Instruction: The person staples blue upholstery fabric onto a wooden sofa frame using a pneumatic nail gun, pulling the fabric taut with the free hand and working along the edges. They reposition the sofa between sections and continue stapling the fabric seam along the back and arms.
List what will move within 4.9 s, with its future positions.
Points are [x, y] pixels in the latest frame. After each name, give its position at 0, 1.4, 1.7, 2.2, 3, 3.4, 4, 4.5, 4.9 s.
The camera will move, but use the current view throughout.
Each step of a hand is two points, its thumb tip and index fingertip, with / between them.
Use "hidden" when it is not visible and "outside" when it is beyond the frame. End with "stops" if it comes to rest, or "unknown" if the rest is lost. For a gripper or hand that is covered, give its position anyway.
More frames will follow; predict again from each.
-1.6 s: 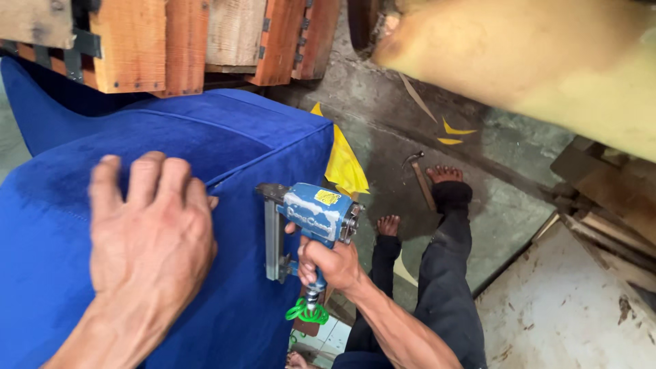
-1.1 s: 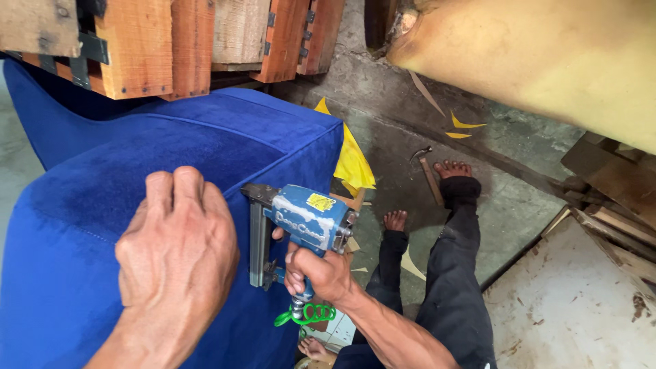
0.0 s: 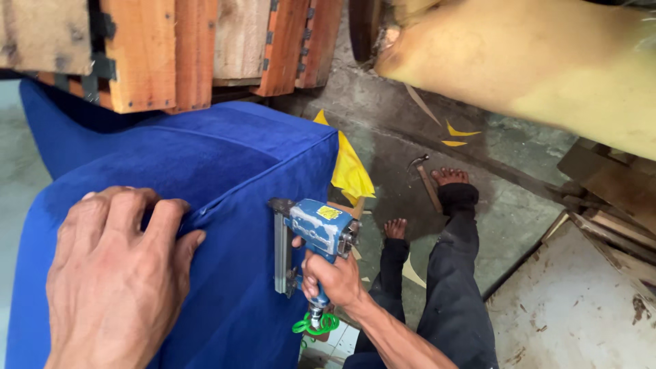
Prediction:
blue pneumatic nail gun: [318, 231] [284, 247] [287, 241] [295, 233] [288, 246] [276, 261] [287, 256] [294, 243] [294, 239]
green coiled air hose: [316, 325] [289, 325] [286, 324] [289, 323] [286, 327] [285, 329] [290, 329] [279, 331] [294, 343]
left hand: [202, 229]/[183, 209] [188, 221]/[177, 212] [197, 228]/[180, 203] [198, 224]/[186, 199] [168, 182]/[158, 184] [177, 174]/[161, 178] [182, 170]/[167, 173] [183, 171]/[168, 178] [184, 162]/[173, 160]
right hand: [309, 262]/[296, 245] [277, 283]/[257, 263] [277, 277]/[259, 262] [282, 269]/[269, 254] [278, 282]/[258, 259] [268, 283]/[260, 282] [279, 280]/[268, 274] [280, 276]/[264, 257] [289, 280]/[273, 263]

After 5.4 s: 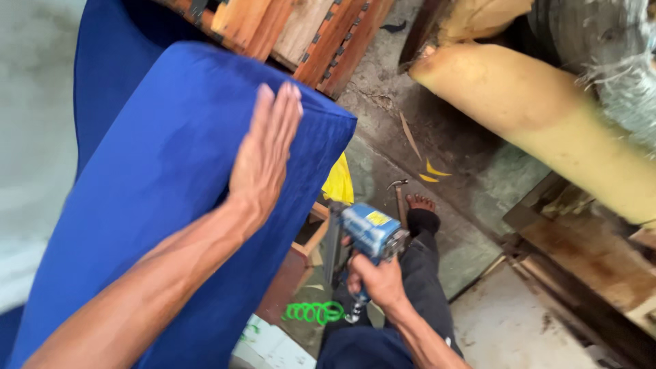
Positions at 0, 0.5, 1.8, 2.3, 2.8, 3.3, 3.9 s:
blue pneumatic nail gun: [367, 232] [393, 252] [230, 290] [234, 295] [225, 300] [222, 310] [224, 315]
green coiled air hose: [314, 313] outside outside outside outside outside outside
left hand: [287, 150]/[296, 98] [254, 361]/[246, 353] [167, 294]/[118, 328] [164, 302]/[125, 330] [156, 315]/[114, 341] outside [43, 337]/[34, 318]
right hand: [355, 260]/[348, 244] [380, 281]/[373, 263] [230, 305]/[229, 301] [231, 306]/[217, 295] [226, 314]/[220, 308] [223, 323]/[212, 318] [225, 328]/[214, 323]

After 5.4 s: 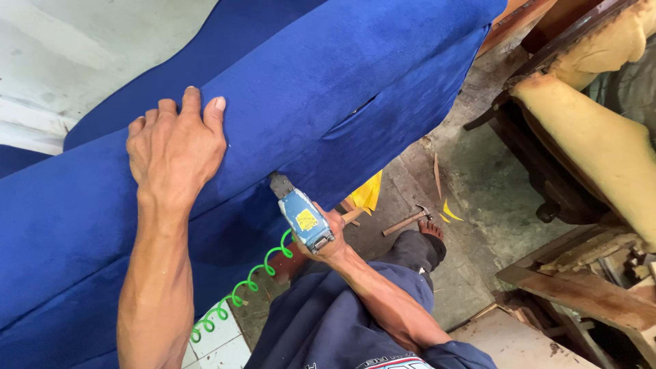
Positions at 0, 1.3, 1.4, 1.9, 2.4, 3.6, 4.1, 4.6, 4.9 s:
blue pneumatic nail gun: [304, 218] [347, 177] [348, 175] [355, 170] [367, 160] [374, 153] [379, 153] [381, 150] [399, 152]
green coiled air hose: [243, 287] [276, 273] [277, 269] [287, 263] [299, 251] [307, 235] [311, 239] [320, 230] [325, 270]
left hand: [218, 102]/[190, 94] [221, 98]/[192, 91] [222, 99]/[191, 89] [221, 99]/[193, 89] [221, 97]/[193, 88] [212, 101]/[189, 95] [208, 103]/[187, 101] [207, 109]/[190, 105] [240, 123]/[225, 110]
right hand: [295, 225]/[292, 210] [337, 192]/[341, 189] [336, 189]/[340, 180] [345, 182]/[350, 161] [357, 172]/[360, 154] [363, 163]/[363, 159] [367, 168]/[370, 168] [369, 157]/[370, 146] [388, 175]/[383, 162]

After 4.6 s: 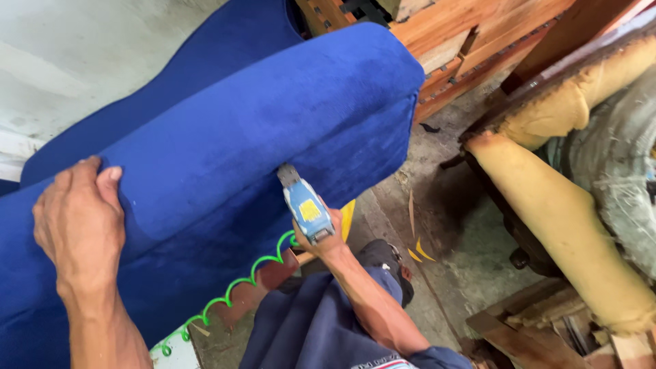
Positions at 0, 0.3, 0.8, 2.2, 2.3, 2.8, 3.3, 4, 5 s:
blue pneumatic nail gun: [308, 209] [328, 211] [334, 349] outside outside outside outside outside outside
green coiled air hose: [231, 290] [235, 331] outside hidden hidden outside outside outside outside
left hand: [111, 173]/[96, 168] [133, 193]/[119, 180] [295, 361]/[308, 330] outside outside outside outside outside [205, 367]/[218, 348]
right hand: [296, 215]/[295, 205] [314, 233]/[312, 219] outside/[313, 345] outside outside outside outside outside outside

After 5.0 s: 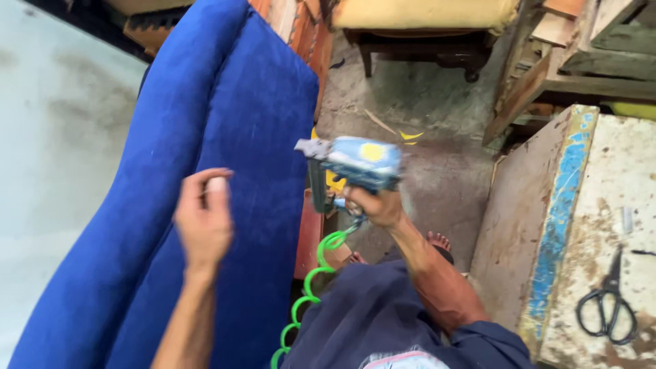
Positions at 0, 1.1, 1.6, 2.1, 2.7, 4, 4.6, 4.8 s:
blue pneumatic nail gun: [354, 164] [247, 135] [245, 137] [244, 142] [275, 96] [240, 95] [238, 114] [237, 130]
green coiled air hose: [308, 292] [266, 189] [275, 182] [272, 188] [279, 182] [271, 190] stops
left hand: [219, 181]/[223, 173] [210, 119]/[164, 75] [198, 113]/[168, 73] [198, 106]/[168, 75] [228, 117]/[221, 86] [223, 142]/[213, 121] [227, 159]/[211, 144] [231, 161]/[214, 150]
right hand: [350, 188]/[342, 172] [255, 146]/[247, 126] [253, 146]/[245, 130] [254, 152]/[243, 134] [270, 109]/[270, 96] [248, 105]/[247, 100] [245, 124]/[244, 116] [242, 137]/[239, 127]

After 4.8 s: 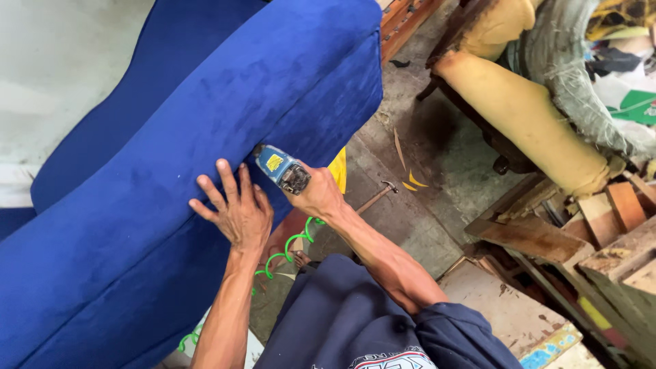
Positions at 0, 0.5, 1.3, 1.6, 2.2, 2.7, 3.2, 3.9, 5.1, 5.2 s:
blue pneumatic nail gun: [281, 169] [274, 173] [277, 182] [284, 177] [272, 182] [240, 202] [228, 219] [196, 246] [164, 274] [164, 279]
green coiled air hose: [282, 256] [279, 262] [202, 315] [200, 320] [188, 342] outside outside outside outside outside
left hand: [254, 185]/[242, 164] [261, 177]/[246, 157] [257, 200]/[236, 182] [257, 202]/[236, 183] [229, 224]/[203, 209] [200, 243]/[174, 221] [190, 249]/[172, 229] [167, 266]/[147, 246] [118, 307]/[94, 294] [118, 308]/[96, 295]
right hand: [283, 182]/[285, 165] [275, 189]/[276, 177] [276, 199]/[278, 193] [280, 198]/[283, 192] [270, 203]/[269, 193] [239, 222]/[241, 219] [227, 238]/[225, 232] [197, 266]/[199, 263] [165, 300]/[164, 286] [166, 302]/[166, 289]

